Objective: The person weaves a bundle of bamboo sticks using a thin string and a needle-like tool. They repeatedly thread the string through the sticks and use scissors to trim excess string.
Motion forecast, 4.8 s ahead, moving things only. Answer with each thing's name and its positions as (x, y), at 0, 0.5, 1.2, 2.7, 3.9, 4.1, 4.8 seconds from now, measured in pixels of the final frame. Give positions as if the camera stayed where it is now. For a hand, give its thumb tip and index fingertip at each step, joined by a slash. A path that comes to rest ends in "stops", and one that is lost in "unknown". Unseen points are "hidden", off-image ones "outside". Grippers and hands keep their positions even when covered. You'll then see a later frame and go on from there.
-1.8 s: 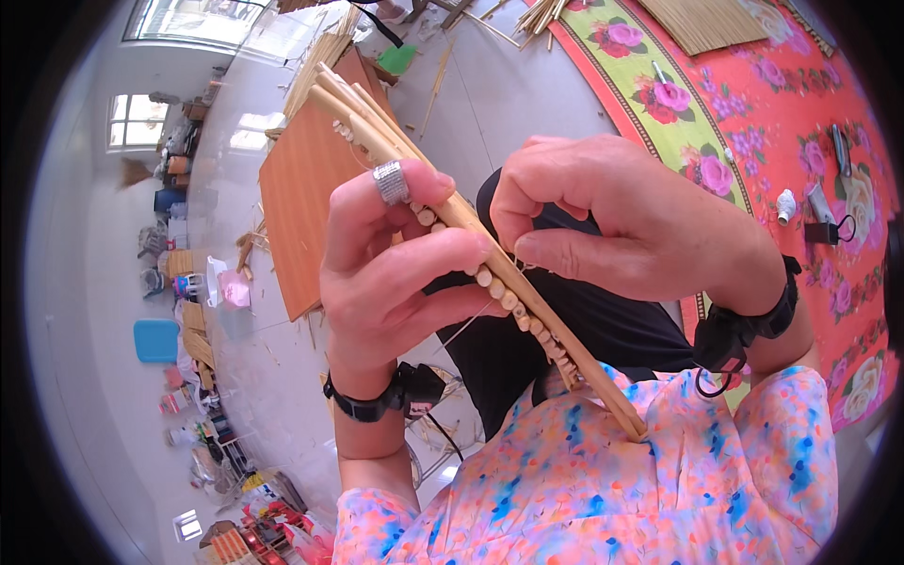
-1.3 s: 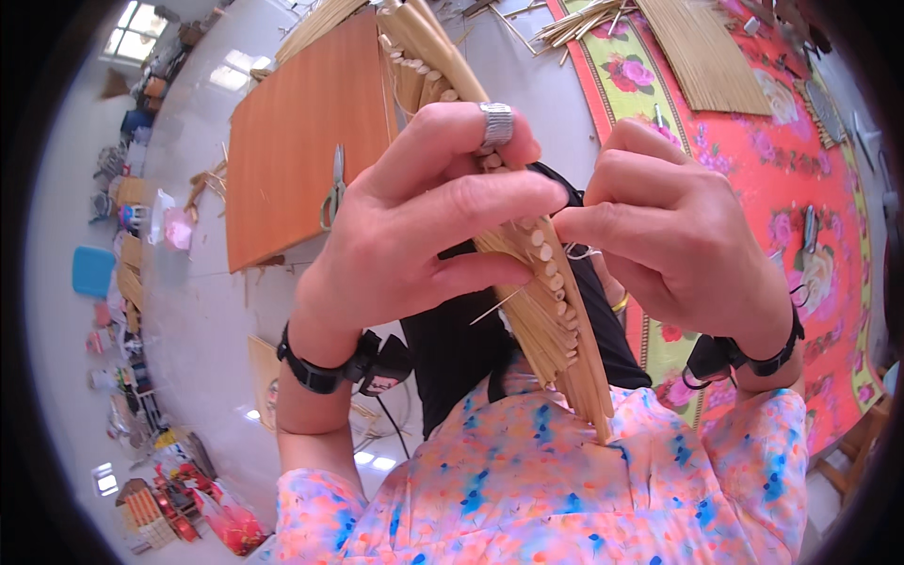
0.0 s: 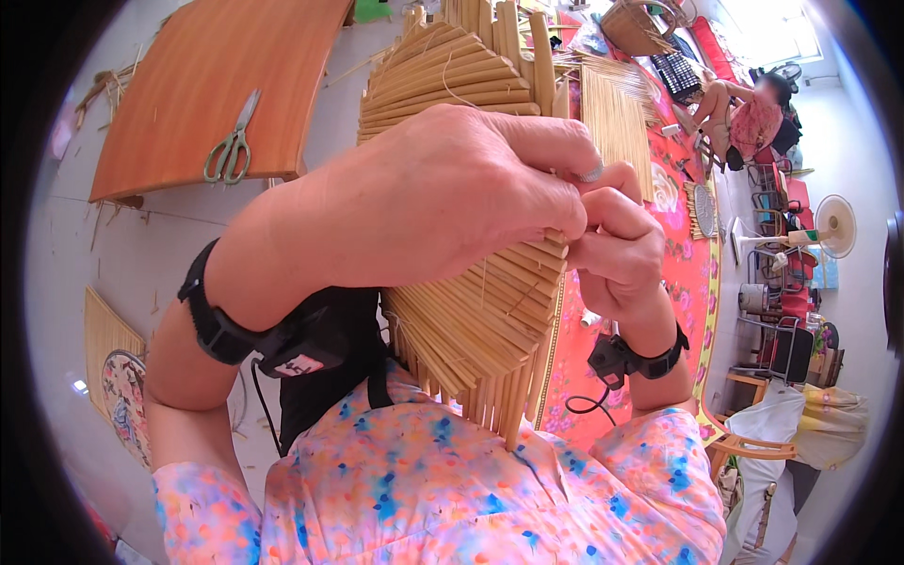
woven bamboo stick panel: (469, 219) (464, 220) (451, 215) (454, 222) (447, 234) (451, 232) (458, 225)
dark brown pliers: hidden (148, 418) (148, 418) (455, 276) (451, 307) (459, 296) (381, 291)
needle with white string: (501, 292) hidden hidden (503, 273) (504, 276) (510, 266) (400, 276)
left hand: (536, 231)/(567, 224) (450, 294)/(516, 262) (479, 303)/(535, 262) (427, 305)/(420, 302) (428, 332)/(419, 330) (437, 324)/(432, 319) (370, 327)/(353, 328)
right hand: (559, 241)/(555, 255) (566, 242)/(556, 242) (575, 249)/(570, 262) (564, 235)/(563, 242) (523, 254)/(529, 256) (527, 251)/(537, 252) (562, 225)/(562, 236)

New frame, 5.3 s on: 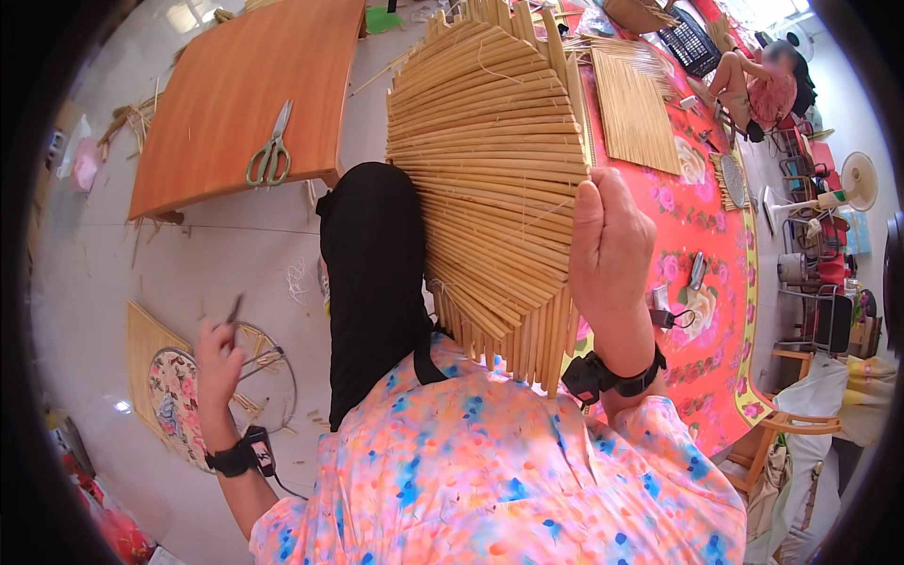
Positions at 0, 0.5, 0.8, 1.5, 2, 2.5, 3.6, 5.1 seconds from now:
woven bamboo stick panel: (490, 191) (492, 187) (486, 170) (477, 171) (472, 178) (470, 175) (455, 171) (462, 183)
dark brown pliers: (230, 322) (212, 367) (204, 395) stops
needle with white string: (516, 234) (516, 234) (514, 230) (509, 220) (478, 217) (460, 197) hidden (441, 200)
left hand: (234, 355)/(226, 350) (256, 291)/(242, 266) (538, 236)/(538, 206) (522, 215)/(512, 204) (478, 167)/(470, 207) (476, 117)/(454, 176) (444, 115)/(425, 179) (478, 202)/(396, 212)
right hand: (578, 182)/(579, 187) (574, 197)/(577, 194) (563, 196)/(571, 190) (549, 199)/(560, 188) (535, 174)/(549, 171) (537, 177)/(556, 190) (500, 99)/(544, 146) (485, 237)/(523, 236)

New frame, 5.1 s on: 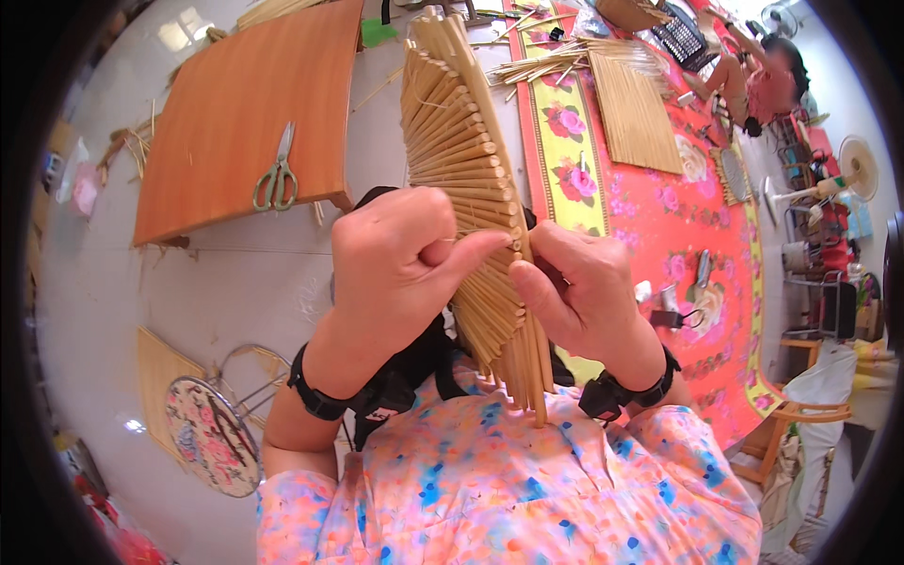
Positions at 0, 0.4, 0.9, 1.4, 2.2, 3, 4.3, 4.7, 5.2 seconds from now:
woven bamboo stick panel: (477, 219) (430, 207) (449, 201) (460, 225) (443, 254) (439, 244) (431, 249) stops
needle with white string: (459, 240) (435, 240) (408, 241) (443, 233) (461, 206) (457, 218) (432, 256) (430, 238) (449, 291)
left hand: (495, 240)/(416, 257) (396, 261)/(323, 305) (422, 245)/(345, 279) (402, 178)/(388, 232) (427, 157)/(433, 209) (425, 247)/(415, 228) (396, 254)/(376, 259) (386, 246)/(370, 246) (410, 272)/(381, 212)
right hand: (503, 272)/(539, 268) (425, 350)/(465, 301) (444, 302)/(484, 255) (492, 233)/(522, 241) (481, 213)/(482, 206) (499, 196)/(499, 194) (458, 261)/(461, 233) (492, 225)/(488, 196) (515, 241)/(490, 251)

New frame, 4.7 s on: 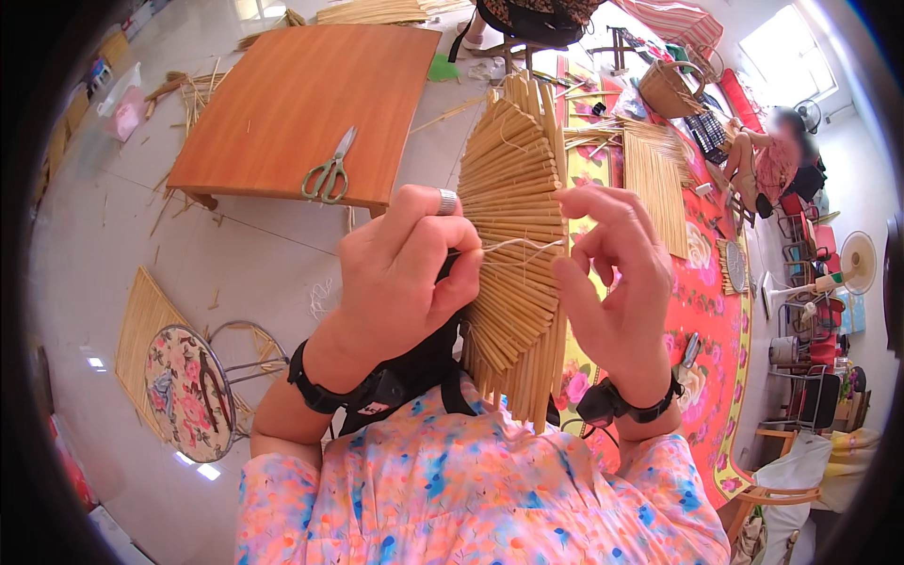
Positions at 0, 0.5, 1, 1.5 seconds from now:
woven bamboo stick panel: (516, 237) (516, 237) (516, 237) (525, 255)
needle with white string: (508, 244) (530, 277) (509, 249) (499, 266)
left hand: (467, 244)/(464, 236) (501, 258)/(506, 205) (515, 242)/(530, 219) (502, 236)/(506, 222)
right hand: (557, 246)/(561, 223) (584, 250)/(565, 255) (549, 278)/(543, 261) (574, 274)/(578, 264)

